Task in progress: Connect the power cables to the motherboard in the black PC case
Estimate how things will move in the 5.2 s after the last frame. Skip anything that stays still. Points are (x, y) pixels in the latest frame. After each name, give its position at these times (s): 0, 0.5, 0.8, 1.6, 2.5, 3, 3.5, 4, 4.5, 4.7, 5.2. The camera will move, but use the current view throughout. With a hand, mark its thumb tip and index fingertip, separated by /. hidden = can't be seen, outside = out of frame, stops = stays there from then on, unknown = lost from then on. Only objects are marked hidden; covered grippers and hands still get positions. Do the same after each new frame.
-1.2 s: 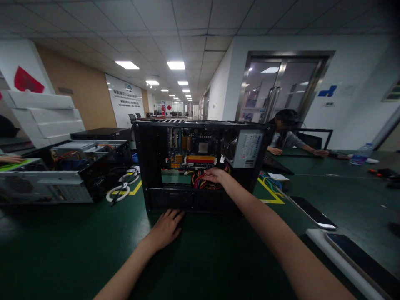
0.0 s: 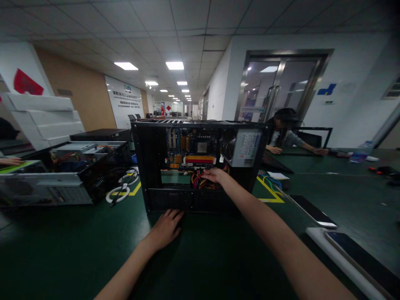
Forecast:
bundle of red, yellow and black power cables: (201, 179) (201, 179) (201, 180) (205, 183) (210, 180) (211, 180) (203, 183) (201, 180) stops
right hand: (205, 172)/(205, 168) (206, 172)/(204, 169) (204, 173)/(203, 172) (198, 186)/(197, 186) (201, 197)/(198, 197) (199, 197)/(197, 198) (196, 188)/(196, 189) (201, 175)/(202, 174) (202, 173)/(202, 172) stops

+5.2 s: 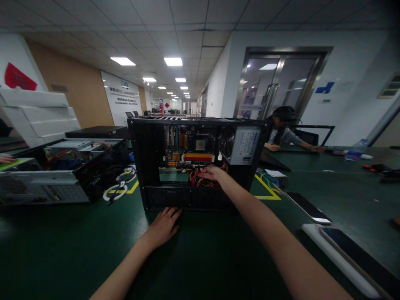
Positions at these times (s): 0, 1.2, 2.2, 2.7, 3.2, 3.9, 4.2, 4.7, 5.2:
bundle of red, yellow and black power cables: (199, 178) (206, 177) (209, 178) (209, 177) (199, 179) stops
right hand: (201, 170)/(201, 168) (201, 172)/(202, 173) (198, 191)/(193, 188) (201, 193)/(196, 193) (192, 184)/(193, 183) (198, 172)/(201, 170) (201, 172)/(201, 169) stops

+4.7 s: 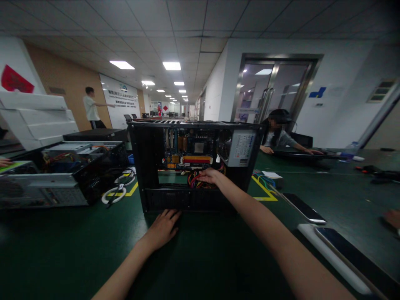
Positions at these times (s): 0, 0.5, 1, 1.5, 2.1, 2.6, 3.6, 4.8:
bundle of red, yellow and black power cables: (198, 179) (198, 179) (198, 179) (199, 180) (202, 182) (209, 179) (209, 179) (199, 180)
right hand: (200, 174)/(200, 170) (201, 173)/(200, 170) (201, 172)/(200, 169) (199, 174)/(198, 173) (196, 185)/(195, 184) (199, 196)/(196, 196) (199, 194)/(197, 195) (201, 176)/(201, 172)

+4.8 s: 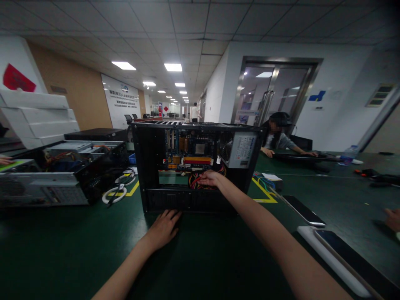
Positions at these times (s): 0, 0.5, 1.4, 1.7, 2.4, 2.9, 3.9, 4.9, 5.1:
right hand: (201, 178)/(201, 173) (201, 176)/(200, 173) (201, 174)/(199, 171) (201, 175)/(199, 172) (196, 179)/(197, 177) (196, 191)/(193, 189) unknown

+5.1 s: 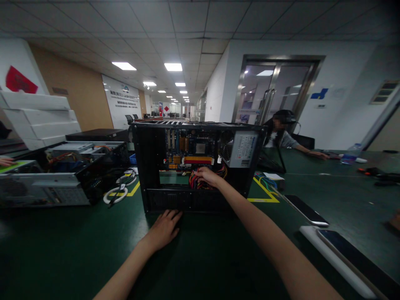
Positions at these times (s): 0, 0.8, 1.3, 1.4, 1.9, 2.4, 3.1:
right hand: (193, 173)/(194, 175) (201, 176)/(200, 173) (200, 175)/(200, 171) (200, 174)/(199, 171) (200, 174)/(199, 172) (199, 174)/(198, 174) (197, 182)/(197, 183)

